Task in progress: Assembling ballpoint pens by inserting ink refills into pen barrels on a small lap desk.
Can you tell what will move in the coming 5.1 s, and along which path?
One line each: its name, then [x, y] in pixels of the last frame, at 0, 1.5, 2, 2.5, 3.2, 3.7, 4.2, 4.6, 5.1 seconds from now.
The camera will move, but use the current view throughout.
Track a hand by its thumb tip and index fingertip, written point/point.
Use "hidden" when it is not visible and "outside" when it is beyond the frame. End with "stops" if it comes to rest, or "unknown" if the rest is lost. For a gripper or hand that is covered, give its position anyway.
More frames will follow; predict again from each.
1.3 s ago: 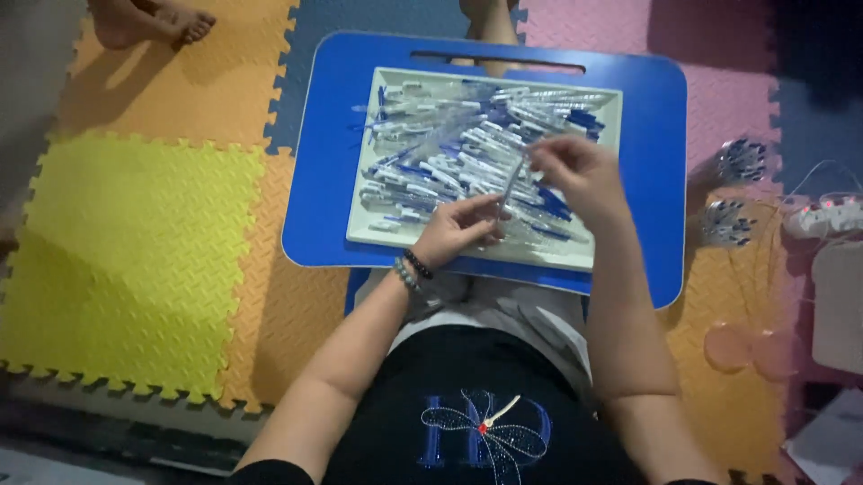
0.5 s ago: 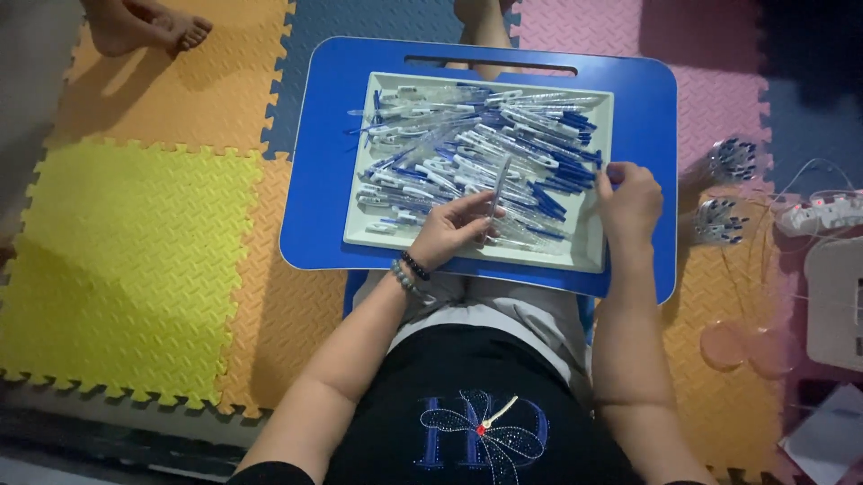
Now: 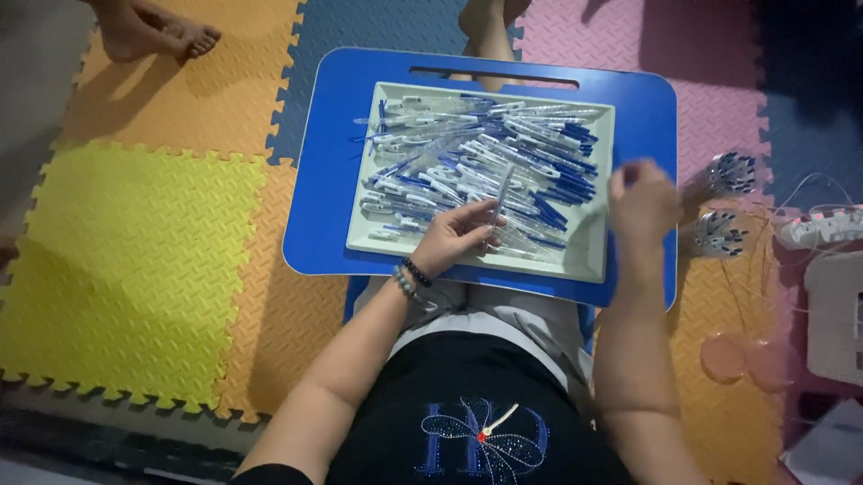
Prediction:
blue pen tip piece: hidden [555, 121] [534, 129] [527, 133] [522, 147] [522, 147] [522, 150] hidden hidden
right hand: [620, 172]/[627, 175] [543, 133]/[556, 101] [525, 146]/[535, 111] [522, 147]/[528, 113] [525, 147]/[523, 135] [528, 142]/[526, 126] [528, 147]/[525, 140] [521, 155]/[525, 152] [524, 154]/[525, 152]

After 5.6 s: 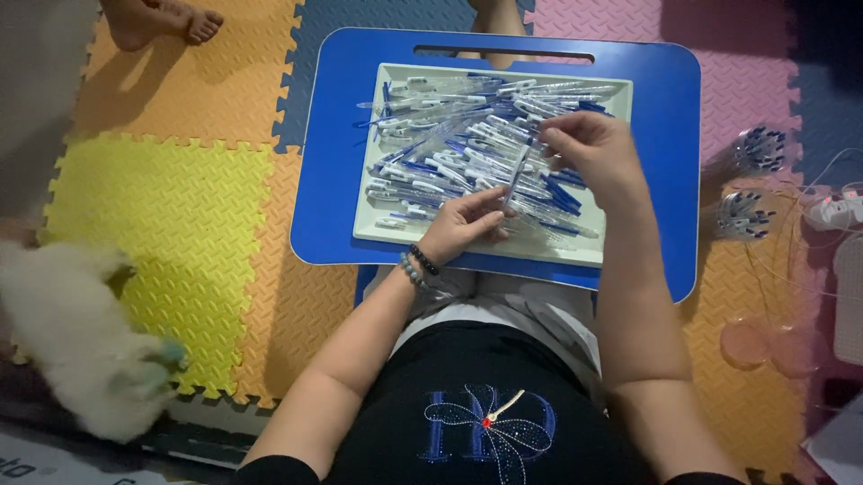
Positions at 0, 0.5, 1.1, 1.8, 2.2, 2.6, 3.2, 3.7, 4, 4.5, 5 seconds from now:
clear pen barrel: [514, 181] [508, 181] [503, 186] [861, 182] hidden hidden hidden hidden hidden hidden hidden
right hand: [546, 133]/[547, 123] [582, 185]/[579, 177] [560, 172]/[566, 161] outside [777, 210]/[819, 193] [673, 158]/[677, 152] [565, 188]/[570, 182] [560, 171]/[563, 171] [581, 152]/[585, 137] [589, 154]/[588, 143] [546, 158]/[538, 159]

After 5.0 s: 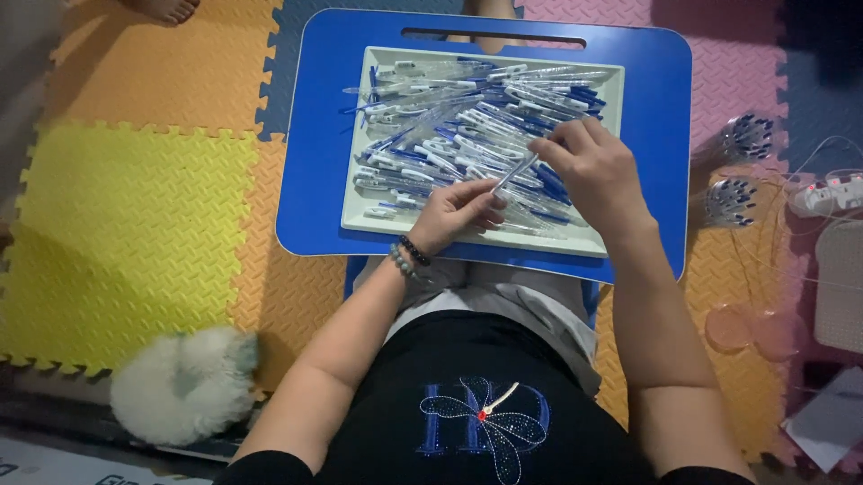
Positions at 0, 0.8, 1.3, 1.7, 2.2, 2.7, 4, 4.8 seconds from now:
clear pen barrel: [514, 172] [567, 109] [599, 82] [632, 48] [488, 178] [500, 178] [484, 187] [487, 172]
left hand: [488, 199]/[500, 181] [462, 169]/[499, 170] [485, 197]/[497, 175] [487, 198]/[500, 176] [472, 188]/[484, 176] [485, 200]/[496, 174] [485, 195]/[494, 169] [487, 190]/[482, 172]
right hand: [543, 143]/[536, 144] [560, 118]/[561, 111] [589, 93]/[589, 81] [614, 69]/[612, 51] [483, 194]/[478, 198] [531, 141]/[541, 133] [574, 175]/[575, 172] [523, 158]/[536, 156]

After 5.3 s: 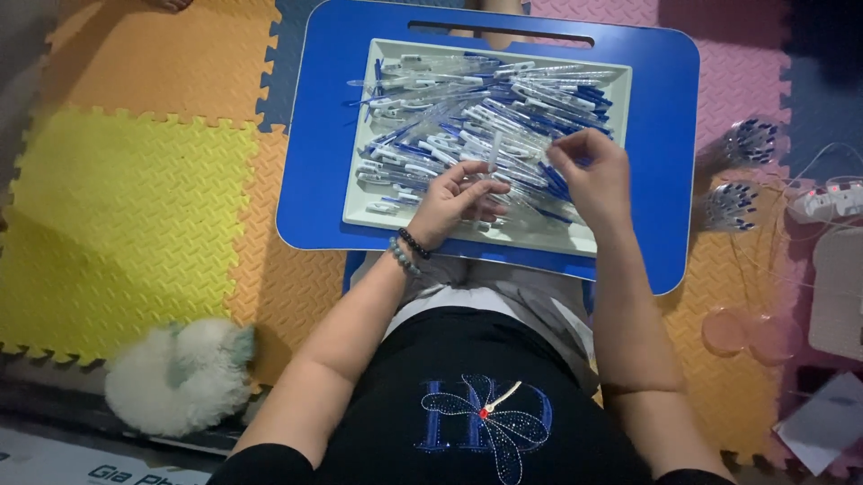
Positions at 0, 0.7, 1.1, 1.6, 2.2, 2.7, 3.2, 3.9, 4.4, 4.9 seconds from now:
thin blue ink refill: hidden [546, 93] [506, 147] hidden hidden hidden hidden hidden hidden hidden
blue pen tip piece: hidden hidden hidden hidden hidden [560, 169] [502, 173] [512, 137] [510, 142] [507, 142]
left hand: [486, 181]/[492, 166] [487, 190]/[499, 171] [486, 190]/[497, 170] [484, 187]/[499, 170] [479, 179]/[486, 160] [485, 181]/[492, 165] [490, 189]/[496, 171] [491, 200]/[501, 181] stops
right hand: [547, 155]/[556, 147] [533, 118]/[575, 55] [510, 129]/[522, 96] [539, 115]/[537, 114] [590, 182]/[590, 178] [571, 179]/[569, 170] [511, 182]/[513, 168] [520, 115]/[533, 103] [509, 129]/[518, 113] [514, 128]/[510, 111]

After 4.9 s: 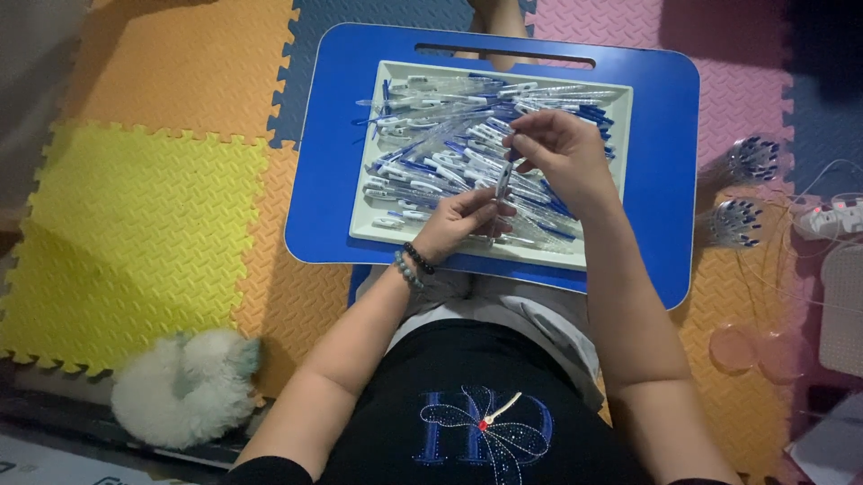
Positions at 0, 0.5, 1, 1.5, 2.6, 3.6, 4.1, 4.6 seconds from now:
right hand: [518, 141]/[514, 125] [513, 148]/[514, 136] [513, 149]/[521, 148] [513, 156]/[517, 155] [515, 162]/[522, 166] [511, 156]/[523, 164] [512, 158]/[516, 156] [509, 154]/[524, 161]

